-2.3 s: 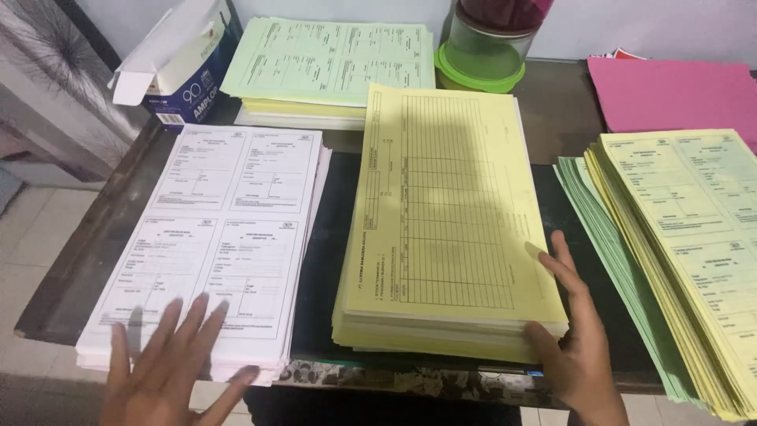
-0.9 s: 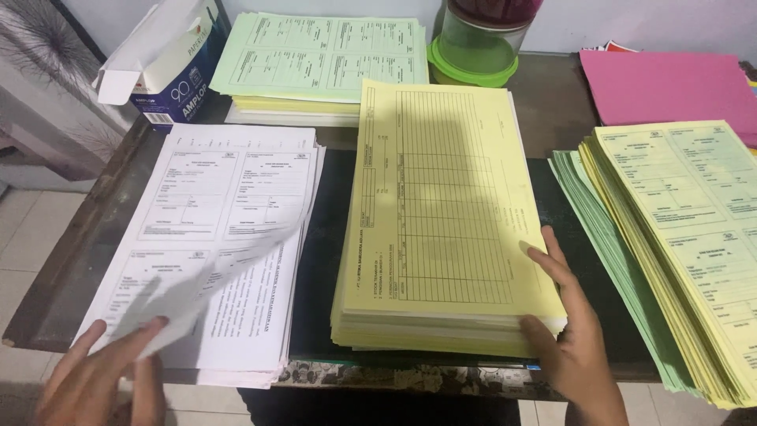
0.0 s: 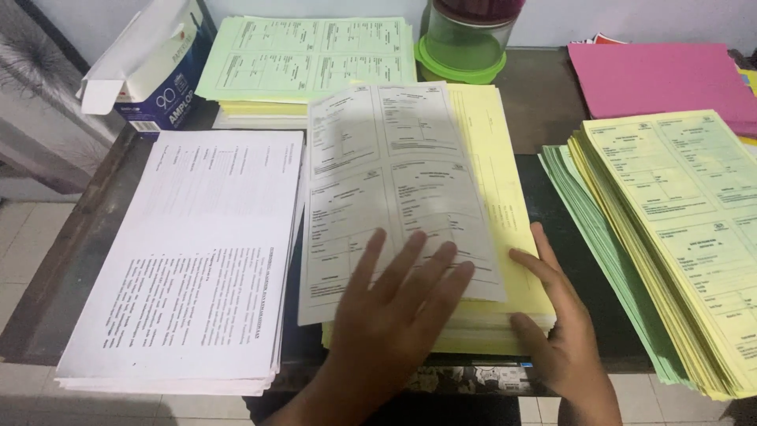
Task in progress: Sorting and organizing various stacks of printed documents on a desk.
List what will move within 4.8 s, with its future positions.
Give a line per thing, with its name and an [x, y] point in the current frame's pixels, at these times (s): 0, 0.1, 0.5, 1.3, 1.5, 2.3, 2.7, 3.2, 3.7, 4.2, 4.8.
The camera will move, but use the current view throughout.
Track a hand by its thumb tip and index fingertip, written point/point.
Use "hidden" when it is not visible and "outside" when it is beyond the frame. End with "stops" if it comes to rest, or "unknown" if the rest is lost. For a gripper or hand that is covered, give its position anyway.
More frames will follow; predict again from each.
white sheet with four printed forms: [394, 189] [400, 189] [390, 182] [431, 194] stops
left hand: [456, 289]/[465, 269] [464, 288]/[472, 272] [452, 285]/[450, 265] [498, 319]/[496, 300] [486, 332]/[490, 305] [388, 310]/[333, 230] [390, 312]/[335, 231] [395, 319]/[335, 232] stops

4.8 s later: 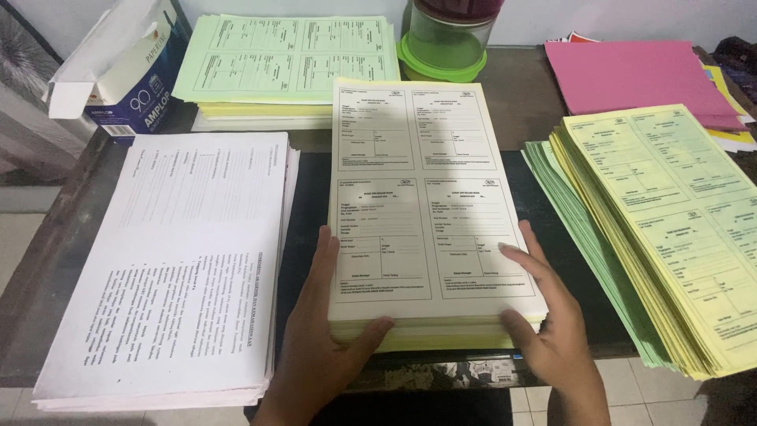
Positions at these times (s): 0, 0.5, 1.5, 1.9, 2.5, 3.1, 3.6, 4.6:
left hand: [388, 320]/[331, 238] [390, 319]/[330, 236] [390, 320]/[337, 239] [390, 321]/[340, 243] [390, 320]/[345, 245] [389, 322]/[347, 248] stops
right hand: [501, 305]/[503, 250] [500, 305]/[502, 251] [499, 306]/[501, 251] [498, 306]/[500, 252] [500, 307]/[501, 250] [502, 305]/[501, 251] [501, 306]/[501, 250] [536, 345]/[554, 269]

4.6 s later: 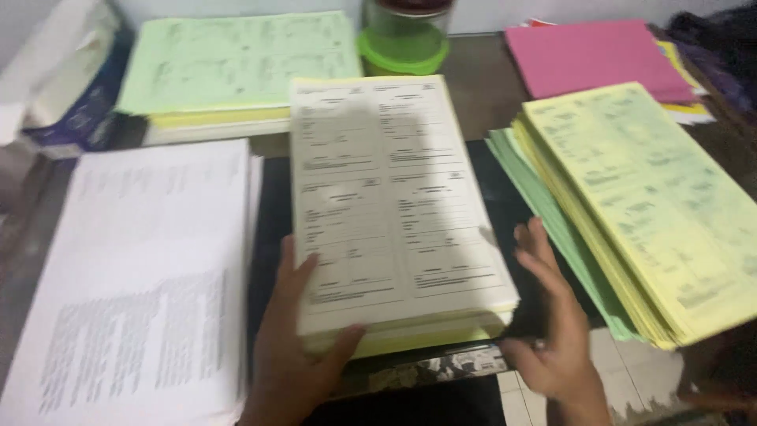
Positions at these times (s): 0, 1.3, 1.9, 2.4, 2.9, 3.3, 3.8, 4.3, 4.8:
yellow sheet with four printed forms: [645, 192] [720, 197] [694, 194] [665, 184] [676, 194] [751, 162] [370, 197] [381, 189] [378, 185]
right hand: [509, 334]/[521, 257] [691, 357]/[699, 313] [729, 351]/[727, 305] [737, 299]/outside outside outside [367, 322]/[327, 285] [334, 352]/[328, 278] [463, 280]/[466, 220]

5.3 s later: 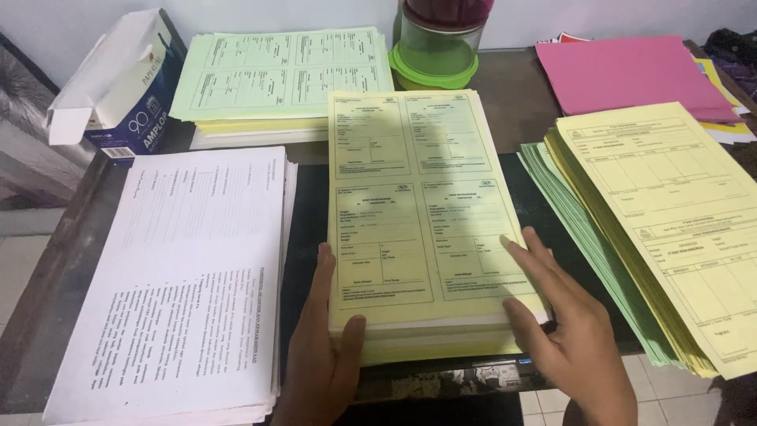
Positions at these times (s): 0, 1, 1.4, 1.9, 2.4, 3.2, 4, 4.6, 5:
white sheet with text paragraphs: [183, 272] [188, 289] [183, 282] [156, 275] [135, 222] [415, 193] [423, 195] stops
left hand: [358, 315]/[325, 254] outside/[188, 382] [121, 415]/[148, 385] [75, 339]/[62, 343] [65, 231]/[79, 184] [467, 290]/[490, 251] [491, 319]/[509, 268] [363, 207]/[338, 118] [309, 90]/[299, 75]
right hand: [510, 301]/[509, 241] [541, 323]/[546, 247] [550, 328]/[544, 241] [525, 320]/[528, 267] [510, 320]/[513, 281] [515, 328]/[524, 271] [510, 325]/[537, 258] [587, 254]/[564, 198] [540, 49]/[528, 51]

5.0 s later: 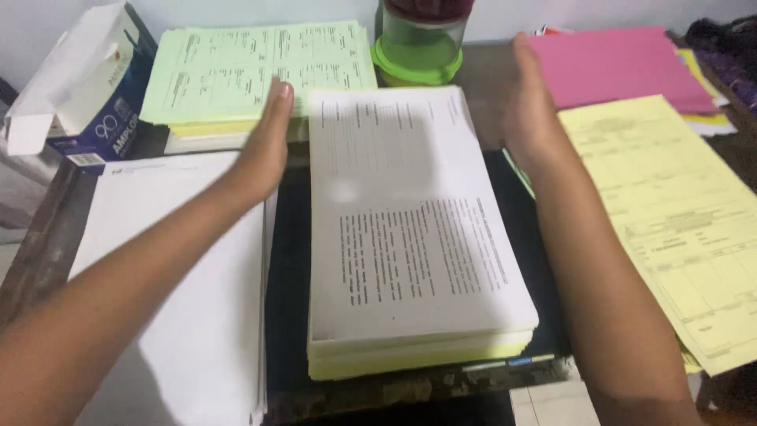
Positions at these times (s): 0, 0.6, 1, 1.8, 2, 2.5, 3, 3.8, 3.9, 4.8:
left hand: [285, 90]/[276, 74] [345, 113]/[332, 74] [409, 373]/[484, 365] [257, 120]/[279, 120] [274, 160]/[302, 151] [314, 303]/[302, 256] [377, 371]/[290, 275] [367, 338]/[301, 259] [363, 335]/[302, 260] [370, 339]/[306, 264]
right hand: [520, 46]/[510, 47] [404, 62]/[405, 66] [384, 94]/[408, 91] [459, 71]/[427, 102] [482, 126]/[464, 126] [582, 281]/[513, 233] [543, 305]/[517, 244] [517, 305]/[520, 242] [518, 306]/[520, 242] [510, 313]/[520, 243]

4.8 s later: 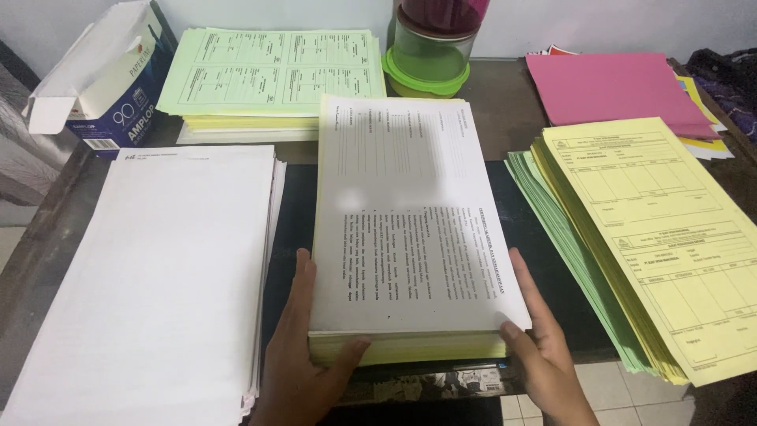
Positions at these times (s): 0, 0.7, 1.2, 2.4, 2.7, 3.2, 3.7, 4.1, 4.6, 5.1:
left hand: [364, 337]/[305, 260] [376, 346]/[299, 251] [386, 352]/[302, 251] [387, 353]/[304, 253] [386, 354]/[304, 253] [385, 355]/[305, 256] [384, 354]/[309, 256] [384, 354]/[311, 258] [385, 355]/[312, 258] [371, 341]/[310, 260]

